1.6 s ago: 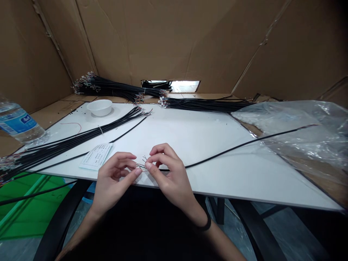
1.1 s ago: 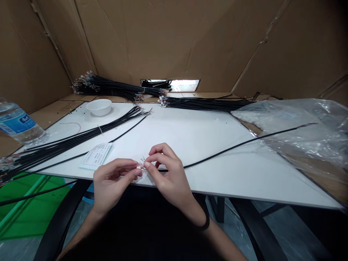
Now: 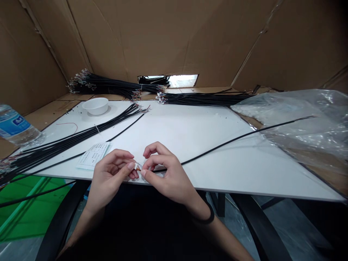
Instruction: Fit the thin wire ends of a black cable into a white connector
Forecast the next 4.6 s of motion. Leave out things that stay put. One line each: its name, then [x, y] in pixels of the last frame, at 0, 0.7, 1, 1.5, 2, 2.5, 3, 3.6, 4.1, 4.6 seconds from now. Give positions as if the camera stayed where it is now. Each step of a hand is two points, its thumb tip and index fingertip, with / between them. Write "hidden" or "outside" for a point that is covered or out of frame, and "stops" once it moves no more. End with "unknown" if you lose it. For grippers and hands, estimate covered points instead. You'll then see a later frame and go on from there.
left hand: [137, 161]/[133, 158] [138, 162]/[134, 159] [136, 163]/[134, 161] [133, 159]/[131, 159] [133, 161]/[130, 158] [135, 160]/[130, 158] [137, 163]/[132, 161] [133, 159]/[127, 159] [131, 160]/[124, 158] [131, 160]/[130, 159]
right hand: [143, 170]/[142, 177] [141, 170]/[142, 179] [142, 169]/[145, 179] [140, 167]/[139, 170] [146, 163]/[139, 170] [146, 166]/[137, 172] [145, 167]/[138, 175] [146, 170]/[140, 164] [145, 164]/[140, 165] [143, 161]/[140, 164]

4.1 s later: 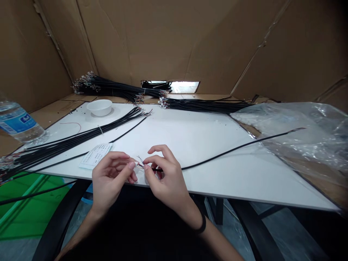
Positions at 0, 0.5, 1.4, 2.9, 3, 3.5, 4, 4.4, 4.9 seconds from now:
left hand: [134, 161]/[128, 160] [134, 161]/[133, 160] [137, 163]/[134, 156] [139, 166]/[133, 162] [138, 167]/[133, 163] [138, 168]/[136, 165] [140, 167]/[137, 163] [139, 167]/[137, 166] [139, 163]/[135, 161]

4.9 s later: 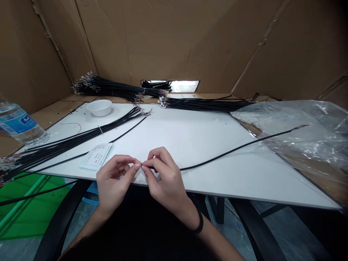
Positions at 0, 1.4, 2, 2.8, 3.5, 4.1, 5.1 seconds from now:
left hand: [139, 162]/[135, 161] [139, 164]/[133, 154] [142, 164]/[138, 154] [142, 166]/[143, 161] [142, 163]/[139, 156] [142, 165]/[142, 166] [142, 172]/[139, 169]

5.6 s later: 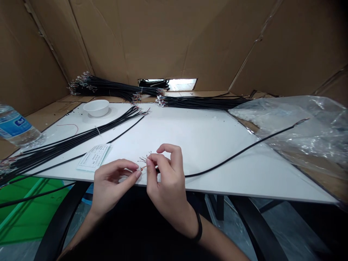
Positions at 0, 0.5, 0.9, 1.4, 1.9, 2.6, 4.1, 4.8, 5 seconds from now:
black cable with thin wire ends: [224, 162] [222, 157] [224, 163] [224, 167] [225, 171] [224, 170] [222, 168] [220, 162] [220, 160]
left hand: [140, 169]/[138, 166] [140, 171]/[145, 168] [141, 171]/[144, 170] [139, 172]/[144, 170] [139, 171]/[143, 170] [139, 171]/[145, 168] [139, 171]/[143, 170] stops
right hand: [153, 160]/[146, 162] [149, 165]/[145, 171] [150, 168]/[145, 173] [149, 171]/[143, 178] [151, 173]/[144, 179] [150, 172]/[145, 175] [147, 171]/[140, 174] [145, 170]/[137, 171] [144, 170]/[137, 173]

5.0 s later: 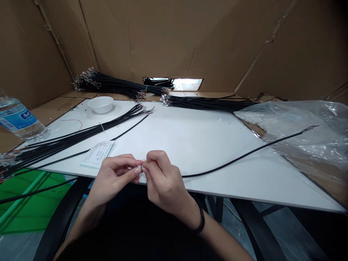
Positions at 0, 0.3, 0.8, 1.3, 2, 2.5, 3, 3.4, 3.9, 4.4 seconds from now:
black cable with thin wire ends: [228, 163] [230, 162] [229, 160] [229, 159] [230, 157] [230, 155] [228, 155] [225, 155] [218, 155] [218, 153]
left hand: [144, 168]/[146, 167] [144, 168]/[148, 165] [139, 161]/[138, 166] [143, 161]/[138, 177] [145, 166]/[146, 164] [143, 165]/[145, 161] [143, 165]/[144, 163] [142, 165]/[143, 164] [140, 168]/[139, 166] [139, 166]/[140, 166]
right hand: [149, 169]/[141, 172] [150, 165]/[144, 170] [149, 165]/[145, 169] [148, 167]/[142, 169] [149, 162]/[145, 165] [149, 161]/[145, 164] [148, 165]/[140, 165] [145, 170]/[143, 175] [144, 177]/[137, 185] [140, 168]/[136, 171]

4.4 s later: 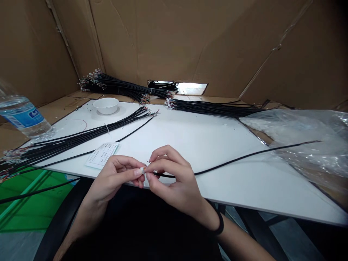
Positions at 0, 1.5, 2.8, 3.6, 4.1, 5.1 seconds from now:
small white connector: [142, 170] [141, 174] [142, 174] [144, 177] [143, 177] [144, 174]
left hand: [146, 170]/[147, 170] [145, 175]/[145, 174] [146, 176]/[146, 175] [148, 178]/[148, 179] [147, 178]/[147, 178] [147, 175]/[148, 174]
right hand: [148, 173]/[144, 175] [147, 176]/[144, 178] [145, 176]/[145, 180] [154, 174]/[150, 185] [152, 177]/[150, 183] [154, 175]/[146, 176]

